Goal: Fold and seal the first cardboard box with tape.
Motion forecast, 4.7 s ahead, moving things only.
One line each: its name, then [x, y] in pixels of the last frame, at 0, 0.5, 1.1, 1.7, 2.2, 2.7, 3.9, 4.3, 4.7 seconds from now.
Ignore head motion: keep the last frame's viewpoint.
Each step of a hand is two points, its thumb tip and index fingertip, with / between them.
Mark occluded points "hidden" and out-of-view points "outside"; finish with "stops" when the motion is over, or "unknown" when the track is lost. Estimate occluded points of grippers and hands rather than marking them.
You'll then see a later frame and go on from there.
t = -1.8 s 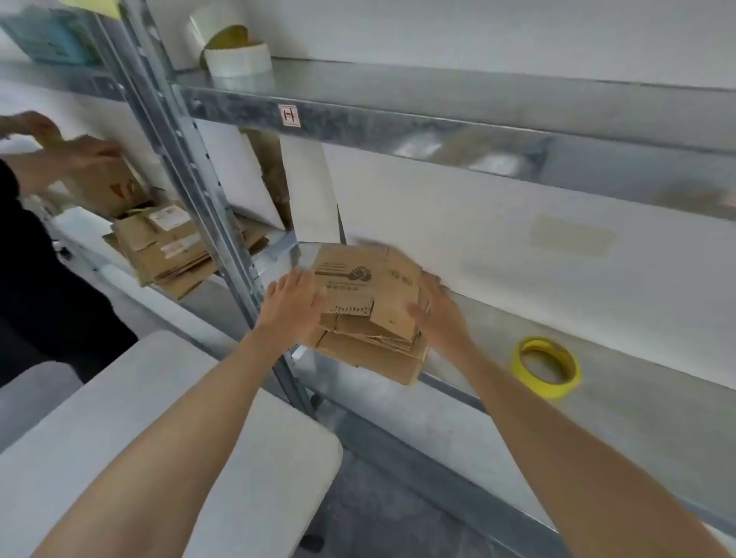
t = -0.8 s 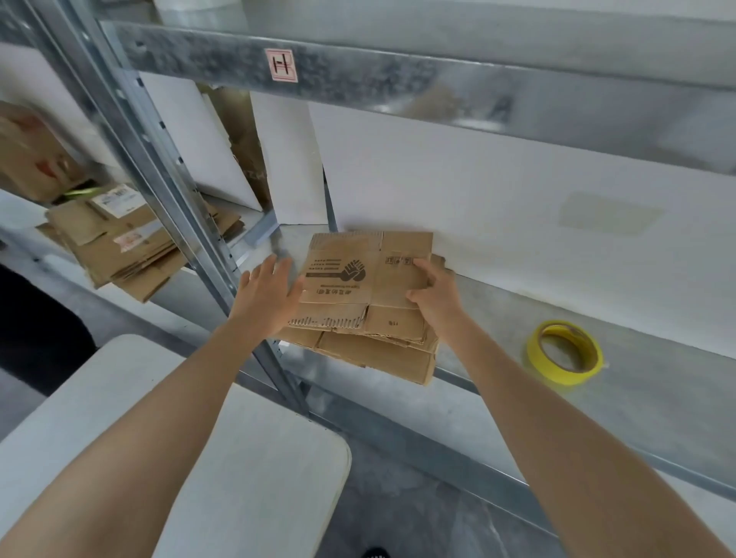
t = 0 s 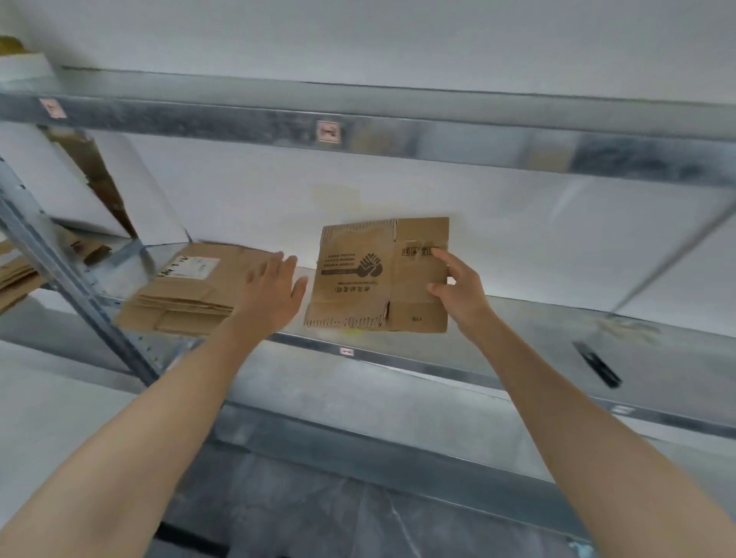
small brown cardboard box: [379, 276] [502, 318] [495, 307] [488, 290] [492, 306] [494, 313] [482, 311] [486, 313] [494, 308]
yellow tape roll: [352, 304] [352, 304] [352, 304] [352, 304] [352, 304] [352, 304] [366, 292] [453, 262] [461, 262]
left hand: [301, 277]/[292, 263] [430, 312]/[418, 295] [456, 293]/[428, 276] [466, 294]/[448, 261] [458, 285]/[449, 274] [462, 282]/[460, 267] [376, 298]/[377, 303] [463, 264]/[457, 264] [480, 270]/[470, 275]
right hand: [430, 287]/[432, 251] [555, 337]/[556, 303] [515, 313]/[537, 288] [508, 318]/[526, 268] [524, 291]/[530, 284] [520, 290]/[512, 275] [483, 284]/[476, 269] [488, 289]/[479, 264] [482, 269]/[485, 271]

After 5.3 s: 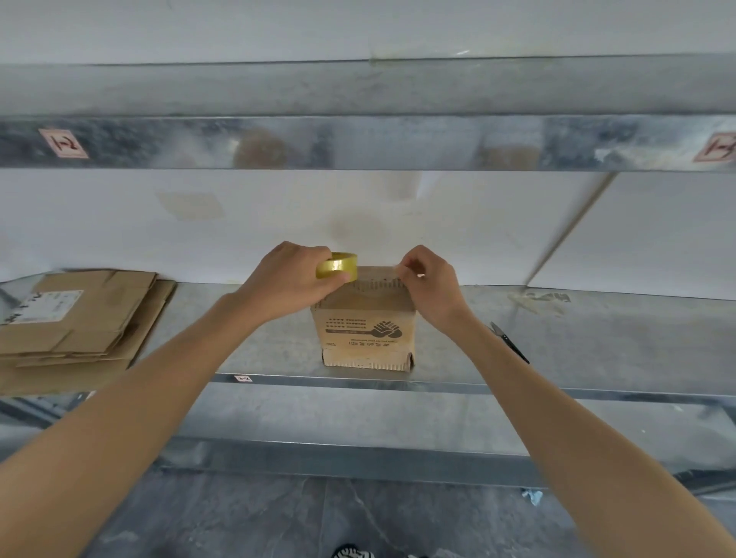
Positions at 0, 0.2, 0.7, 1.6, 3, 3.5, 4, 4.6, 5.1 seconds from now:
small brown cardboard box: [366, 320] [366, 320] [366, 320] [369, 319] [340, 329] [358, 326] [357, 327] [366, 319] [375, 316]
yellow tape roll: [333, 267] [342, 265] [348, 265] [357, 261] [320, 269] [295, 306] [295, 295] [299, 315] [323, 367]
left hand: [348, 271]/[320, 279] [357, 264]/[327, 274] [346, 265]/[316, 276] [353, 233]/[332, 255] [329, 238]/[303, 268] [316, 289]/[284, 304] [315, 282]/[284, 294] [315, 295]/[293, 314] [348, 342]/[350, 335]
right hand: [401, 266]/[401, 273] [410, 269]/[411, 276] [419, 269]/[419, 272] [431, 293]/[435, 290] [344, 333]/[363, 273] [364, 335]/[381, 272] [364, 337]/[381, 273] [316, 332]/[352, 295] [360, 340]/[371, 305]

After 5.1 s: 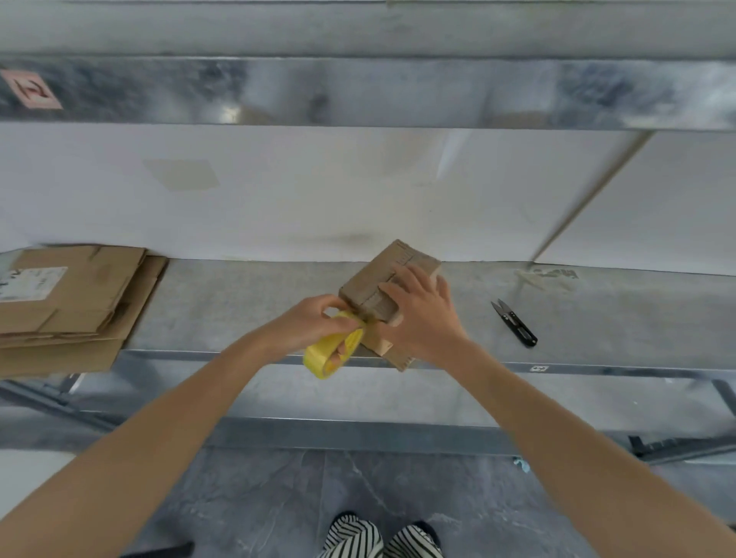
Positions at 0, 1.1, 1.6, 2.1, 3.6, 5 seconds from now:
small brown cardboard box: [385, 293] [428, 297] [430, 291] stops
yellow tape roll: [333, 347] [411, 382] [421, 378] [423, 379] [420, 383] [415, 382]
black thread snips: [515, 323] [515, 323] [511, 315] [498, 301] [449, 340] [438, 332]
left hand: [357, 321]/[358, 314] [414, 344]/[416, 344] [419, 332]/[426, 331] [421, 332]/[428, 330] [417, 338]/[429, 343] [418, 341]/[418, 326]
right hand: [369, 319]/[378, 282] [429, 315]/[406, 275] [494, 319]/[514, 299] [494, 300]/[491, 309] [436, 335]/[444, 339] [436, 329]/[437, 339]

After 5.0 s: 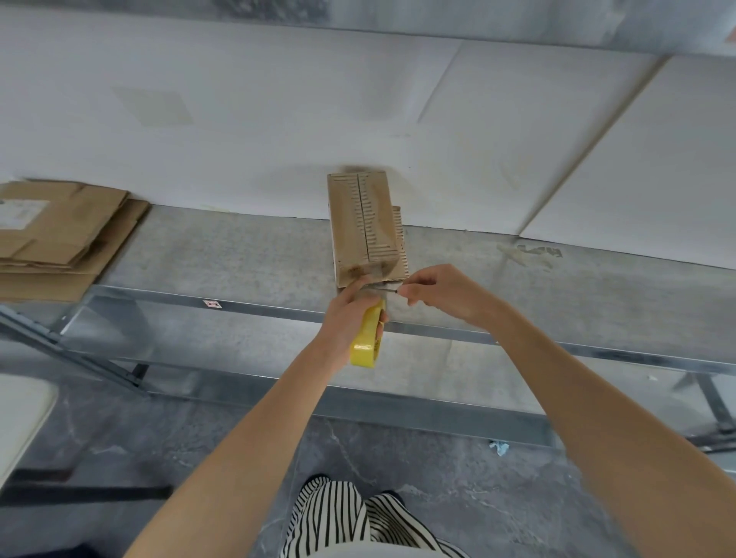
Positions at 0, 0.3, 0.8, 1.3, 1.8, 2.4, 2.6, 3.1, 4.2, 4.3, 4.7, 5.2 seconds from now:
small brown cardboard box: [366, 228] [366, 228] [366, 228] [366, 228] [366, 228] [347, 217] [355, 218] [360, 218] [350, 232] [347, 233] [337, 233] [329, 228]
yellow tape roll: [367, 335] [365, 341] [352, 338] [302, 314] [246, 264] [244, 270] [244, 270] [244, 270] [244, 270] [244, 270] [244, 270] [241, 262]
black thread snips: [393, 285] [395, 280] [394, 284] [377, 277] [365, 268] [374, 270] [385, 280] [419, 287] [400, 290] stops
left hand: [378, 299]/[382, 284] [377, 307]/[370, 275] [365, 307]/[365, 281] [310, 303]/[323, 296] [261, 281]/[275, 253] [354, 251]/[348, 214] [354, 255]/[351, 221] [344, 274]/[348, 233] [361, 275]/[340, 231] [360, 275]/[336, 231] [331, 283]/[310, 228] [243, 283]/[248, 274]
right hand: [397, 287]/[399, 298] [404, 278]/[407, 288] [396, 290]/[395, 293] [373, 282]/[371, 284] [363, 277]/[362, 276] [370, 279]/[368, 280] [373, 293]/[376, 305] [417, 295]/[418, 296] [346, 231]/[352, 211] [349, 240]/[351, 219] [347, 240]/[348, 221] [335, 228]/[338, 214]

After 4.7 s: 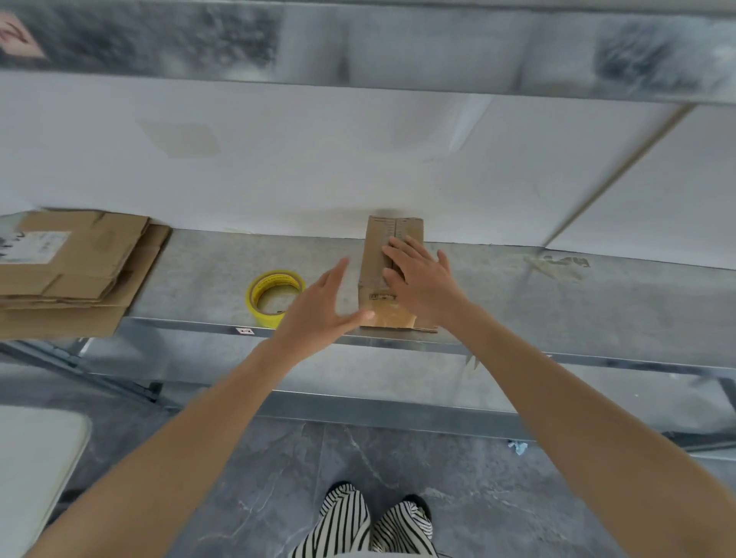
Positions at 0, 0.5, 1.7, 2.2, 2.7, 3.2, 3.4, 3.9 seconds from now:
yellow tape roll: [276, 298] [275, 290] [311, 250] [308, 248] [298, 239] [310, 237] [308, 240] [310, 250]
left hand: [371, 311]/[345, 254] [279, 311]/[282, 301] [315, 264]/[313, 274] [316, 262]/[309, 271] [318, 251]/[314, 252] [327, 250]/[317, 263] [325, 236]/[300, 255] [333, 251]/[304, 259]
right hand: [385, 267]/[382, 245] [374, 256]/[373, 240] [338, 243]/[324, 232] [342, 241]/[335, 235] [329, 246]/[337, 224] [346, 231]/[345, 235] [352, 225]/[351, 231] [419, 221]/[415, 221]

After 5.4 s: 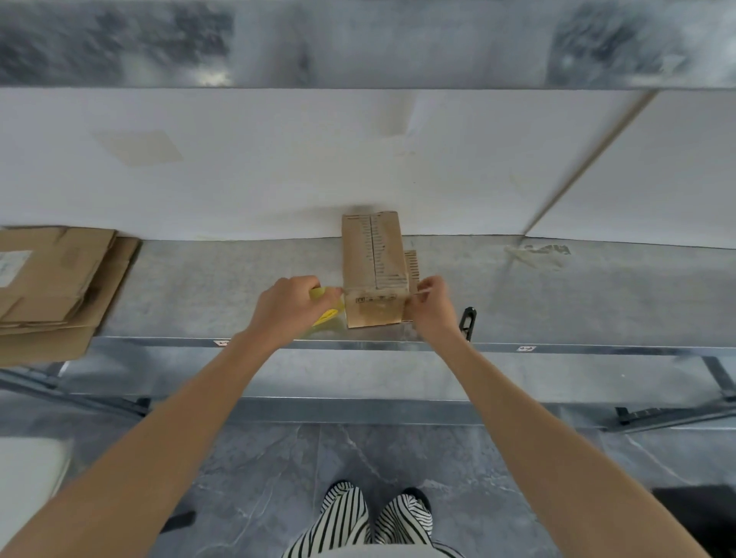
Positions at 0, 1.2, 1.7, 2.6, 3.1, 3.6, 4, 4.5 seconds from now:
small brown cardboard box: [376, 269] [328, 272] [348, 263] stops
yellow tape roll: [323, 305] [341, 334] [368, 342] [370, 344] [371, 345] [372, 347] [371, 344] [370, 323]
black thread snips: [467, 323] [467, 323] [467, 323] [457, 334] [421, 301] [402, 316] [412, 317] [434, 307]
left hand: [338, 285]/[314, 306] [354, 318]/[349, 331] [375, 298]/[384, 295] [377, 298]/[388, 309] [376, 301]/[386, 307] [371, 310]/[381, 316] [370, 306]/[381, 311] [392, 313]/[385, 314]
right hand: [406, 294]/[412, 288] [340, 286]/[341, 236] [366, 273]/[367, 227] [454, 325]/[459, 328] [421, 286]/[416, 311] [404, 300]/[402, 327] [411, 301]/[423, 323] [434, 299]/[442, 288]

